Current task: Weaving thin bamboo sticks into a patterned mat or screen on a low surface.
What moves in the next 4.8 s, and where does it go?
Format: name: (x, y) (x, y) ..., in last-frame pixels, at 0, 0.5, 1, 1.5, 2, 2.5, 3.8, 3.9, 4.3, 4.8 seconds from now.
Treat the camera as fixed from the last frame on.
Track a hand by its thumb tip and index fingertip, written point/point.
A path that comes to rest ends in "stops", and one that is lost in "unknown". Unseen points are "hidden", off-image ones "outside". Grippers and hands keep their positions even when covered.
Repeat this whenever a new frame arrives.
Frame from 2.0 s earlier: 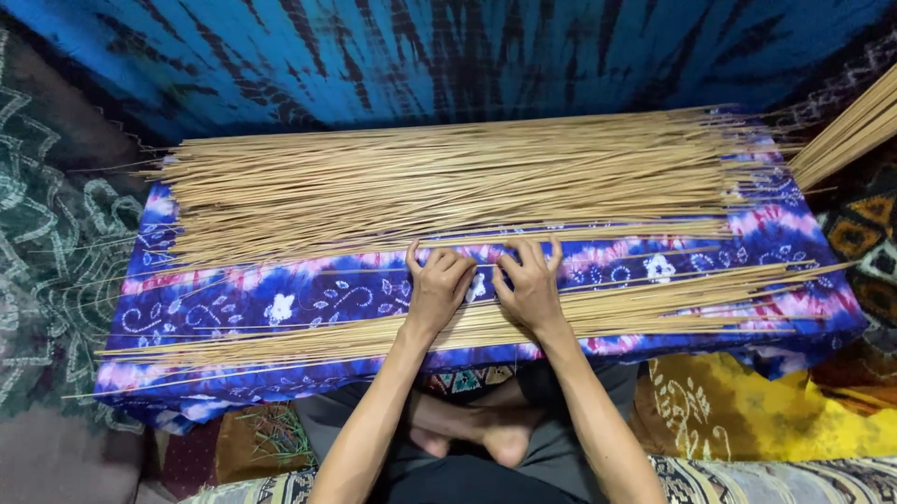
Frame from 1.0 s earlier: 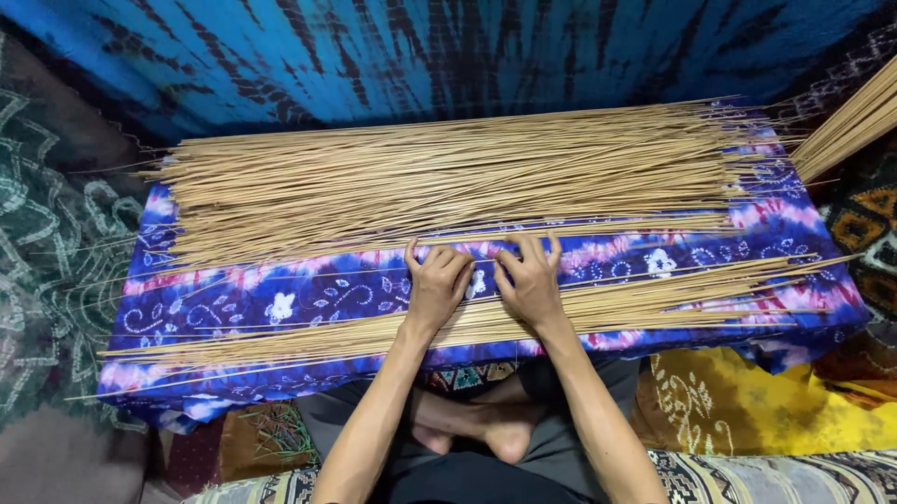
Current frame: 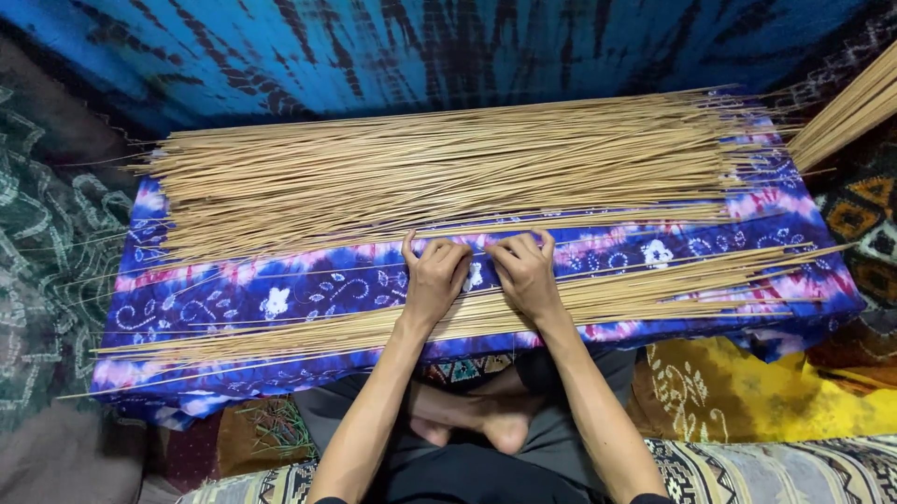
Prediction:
left hand: (468, 258)/(471, 255) (467, 260)/(470, 255) (468, 261)/(470, 258) (468, 261)/(469, 257) (467, 259)/(468, 256) (469, 261)/(471, 259) (462, 263)/(468, 260) (438, 264)/(443, 261) (398, 270)/(402, 266) (470, 268)/(474, 264)
right hand: (494, 256)/(487, 254) (499, 254)/(495, 250) (499, 253)/(495, 251) (491, 260)/(488, 255) (505, 251)/(505, 248) (492, 257)/(491, 255) (489, 262)/(488, 260) stops

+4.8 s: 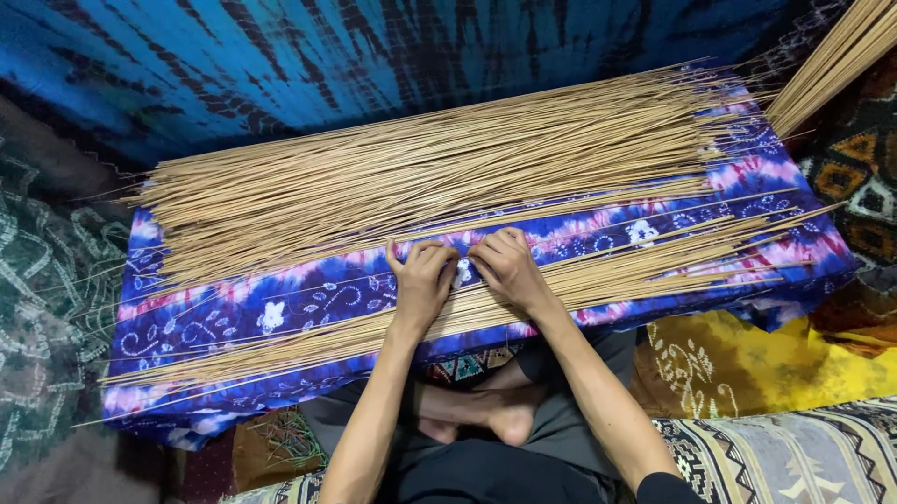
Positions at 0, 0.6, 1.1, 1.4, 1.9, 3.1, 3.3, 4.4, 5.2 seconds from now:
left hand: (455, 264)/(458, 260) (375, 274)/(376, 269) (442, 276)/(445, 271) (403, 278)/(406, 274) (320, 282)/(322, 278) (435, 269)/(436, 267) (454, 269)/(452, 265) stops

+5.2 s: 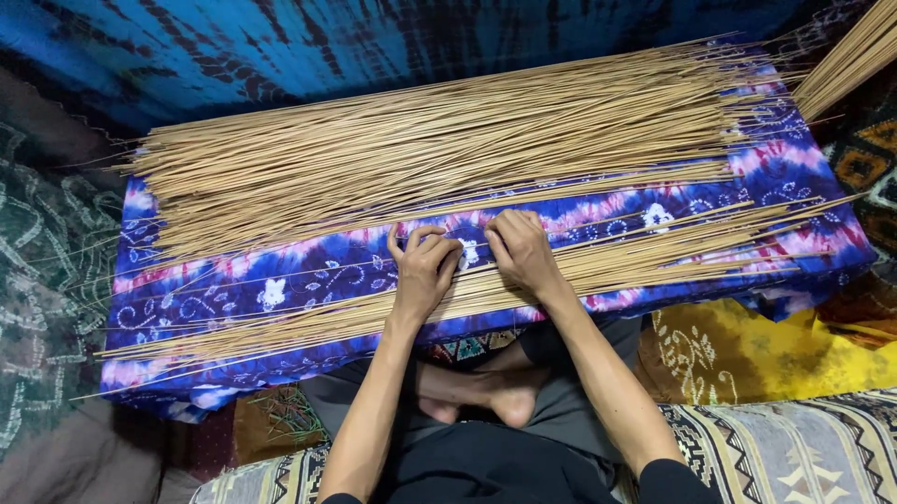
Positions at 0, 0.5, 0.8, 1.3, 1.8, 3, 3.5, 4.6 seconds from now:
left hand: (460, 252)/(461, 252) (460, 250)/(463, 251) (459, 250)/(460, 249) (463, 253)/(466, 253) (454, 248)/(455, 247) (450, 256)/(449, 255) (436, 249)/(443, 249) (453, 246)/(456, 242)
right hand: (486, 232)/(487, 235) (481, 235)/(488, 240) (478, 238)/(485, 240) (478, 240)/(487, 247) (489, 234)/(491, 236) (477, 249)/(476, 252) (477, 245)/(479, 247) (482, 238)/(482, 238)

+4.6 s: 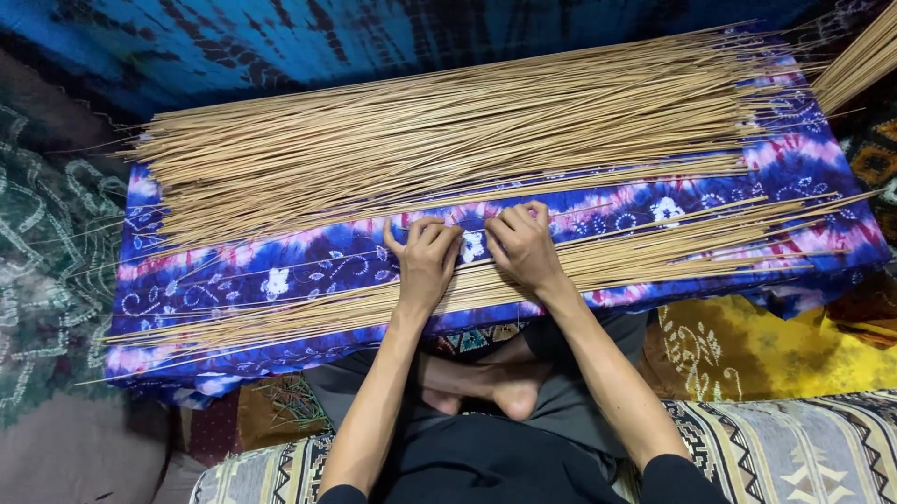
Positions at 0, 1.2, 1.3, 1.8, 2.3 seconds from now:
right hand: (488, 230)/(488, 230) (508, 217)/(511, 222) (507, 216)/(511, 220) (493, 219)/(508, 214) (520, 208)/(519, 216)

